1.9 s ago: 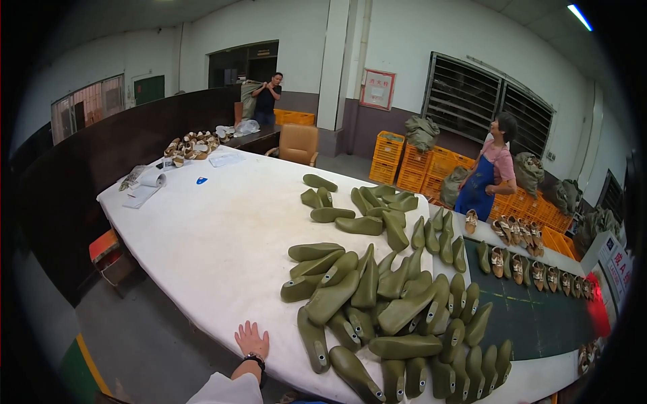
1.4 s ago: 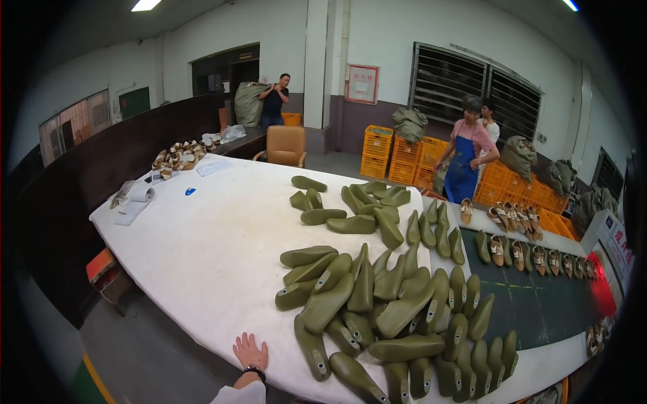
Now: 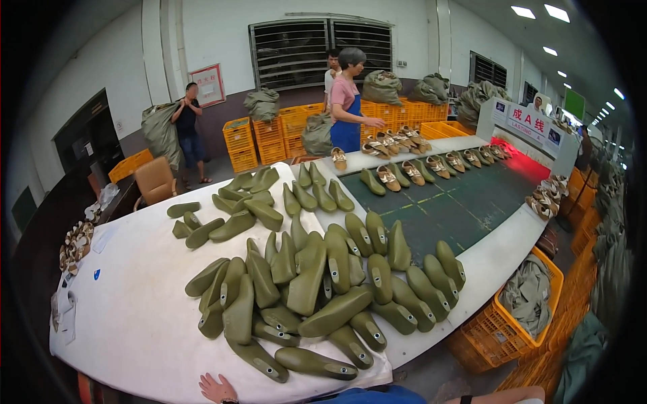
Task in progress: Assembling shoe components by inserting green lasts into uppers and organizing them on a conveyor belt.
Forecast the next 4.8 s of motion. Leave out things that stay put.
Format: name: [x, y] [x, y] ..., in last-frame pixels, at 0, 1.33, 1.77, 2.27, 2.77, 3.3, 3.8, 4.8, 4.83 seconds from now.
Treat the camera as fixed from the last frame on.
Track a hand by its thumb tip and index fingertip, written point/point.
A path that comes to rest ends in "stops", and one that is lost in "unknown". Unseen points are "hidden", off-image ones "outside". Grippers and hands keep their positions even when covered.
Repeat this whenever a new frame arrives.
right hand: outside [433, 392]/[434, 386] [436, 396]/[436, 390] [437, 401]/[437, 394] outside outside outside [497, 398]/[496, 395] [501, 397]/[502, 393]

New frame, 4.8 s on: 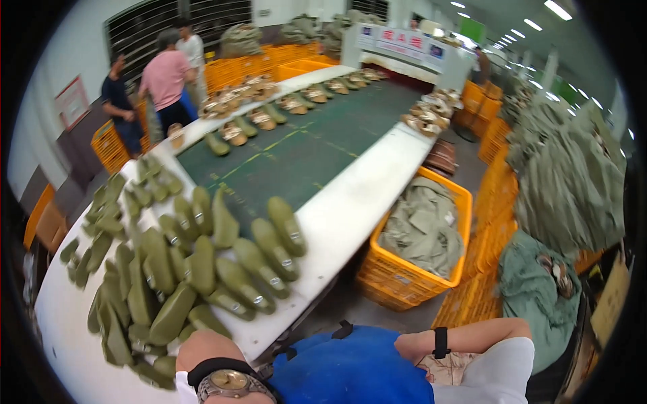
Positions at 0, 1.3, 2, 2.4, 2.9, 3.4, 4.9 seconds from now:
green shoe last: [286, 225] [286, 225] [286, 225] [290, 220] [305, 221] [304, 226] [325, 214]
green shoe last: [275, 249] [275, 249] [275, 249] [275, 249] [275, 249] [275, 249] [312, 229]
green shoe last: [261, 268] hidden [263, 261] [265, 261] [259, 267] [261, 269] [291, 241]
right hand: [404, 368]/[405, 362] [371, 349]/[371, 342] [396, 333]/[390, 329] [290, 251]/[283, 240] [316, 230]/[304, 221] [317, 238]/[302, 225] [328, 231]/[324, 213]

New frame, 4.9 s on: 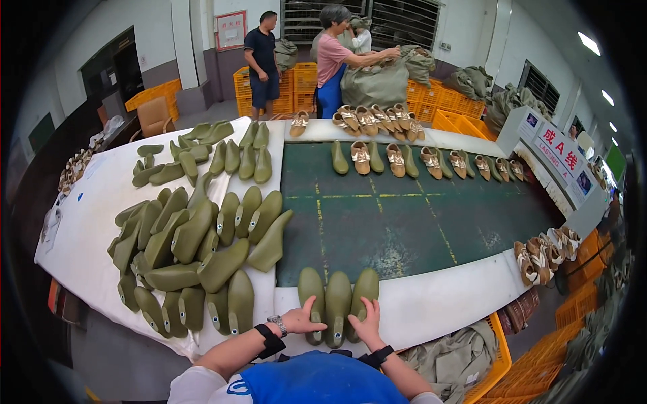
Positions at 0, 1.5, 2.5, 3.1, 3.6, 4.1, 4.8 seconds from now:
left hand: [325, 328]/[312, 298] [247, 310]/[235, 300] [341, 333]/[341, 304] unknown
right hand: [352, 317]/[364, 299] [343, 316]/[353, 307] [345, 315]/[349, 302] [350, 317]/[352, 310] stops

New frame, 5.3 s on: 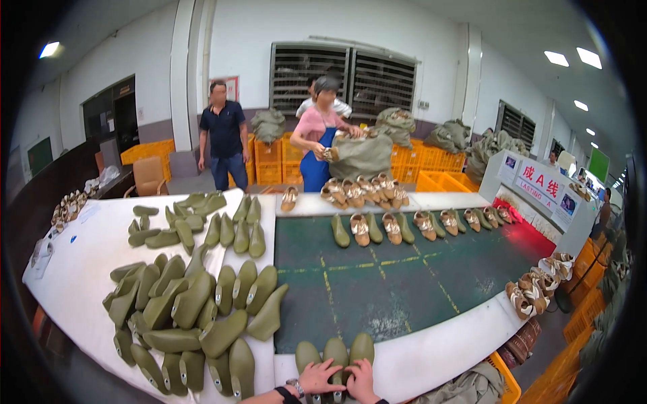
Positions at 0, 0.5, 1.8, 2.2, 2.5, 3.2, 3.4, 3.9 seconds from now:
green shoe last: [361, 358] [377, 351] [410, 274] stops
green shoe last: [336, 366] [332, 373] [323, 377] [329, 380] [329, 375] [329, 375] [329, 375] [327, 370]
tan and white sneaker upper: [329, 155] [329, 155] [329, 155] [324, 257] [338, 282] [342, 317] [341, 316] [376, 285]
left hand: [343, 389]/[339, 367] [341, 389]/[337, 368] [334, 388]/[332, 366] [333, 392]/[334, 369] [311, 340]/[312, 325] [326, 329]/[318, 330] [323, 326]/[315, 328] [338, 363]/[339, 346]
right hand: [347, 373]/[348, 367] [385, 356]/[388, 349] [344, 293]/[346, 288] [331, 291]/[336, 281] [368, 296]/[362, 285] [360, 335]/[362, 325] [356, 336]/[360, 325] [378, 316]/[380, 309]

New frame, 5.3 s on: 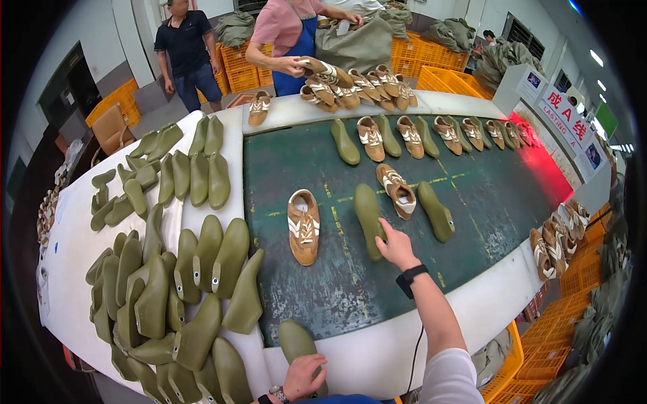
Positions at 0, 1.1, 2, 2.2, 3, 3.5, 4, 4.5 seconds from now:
green shoe last: [301, 352] [303, 386] [303, 386] [303, 386] [303, 386] [303, 354] [309, 349] [314, 336]
tan and white sneaker upper: [303, 226] [309, 300] [321, 384] [327, 375] [322, 352] [348, 219] [356, 209] [356, 209]
tan and white sneaker upper: hidden hidden hidden hidden [281, 263] [281, 263] [290, 259] [283, 325]
left hand: [324, 372]/[324, 363] [312, 342]/[298, 319] [284, 377]/[285, 360] [307, 390]/[319, 382] [312, 347]/[314, 339] [328, 364]/[327, 347] [329, 373]/[328, 360] [319, 344]/[296, 317]
right hand: [379, 238]/[382, 218] [313, 363]/[309, 351] [335, 397]/[326, 402] [342, 380]/[344, 374] [333, 384]/[335, 367] [354, 253]/[356, 243] [302, 247]/[298, 243] [315, 348]/[310, 338]

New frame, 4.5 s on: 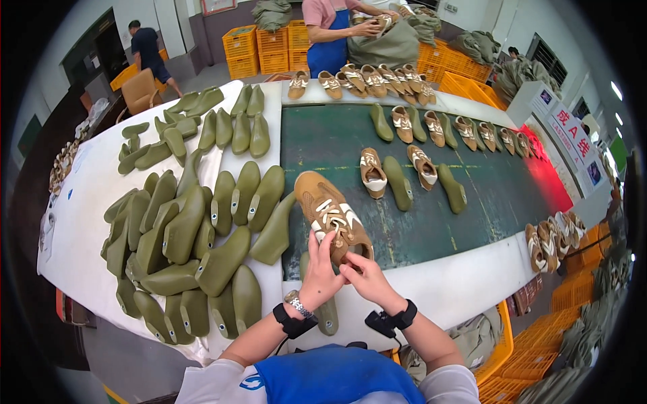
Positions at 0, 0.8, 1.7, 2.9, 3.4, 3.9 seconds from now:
green shoe last: [273, 232] [273, 232] [273, 232] [273, 232] [273, 232] [284, 216]
tan and white sneaker upper: [332, 217] [350, 299] [353, 284] [356, 257] [439, 291] [449, 286]
tan and white sneaker upper: hidden hidden [351, 86] [351, 86] [362, 196] [255, 197]
left hand: [343, 267]/[331, 232] [329, 297]/[333, 279] [325, 277]/[328, 268] [347, 265]/[353, 257] [371, 234]/[359, 217] [270, 256]/[269, 246]
right hand: [341, 267]/[336, 260] [366, 301]/[355, 287] [357, 293]/[339, 286] [367, 293]/[370, 277] [433, 324]/[440, 307] [267, 230]/[284, 227]

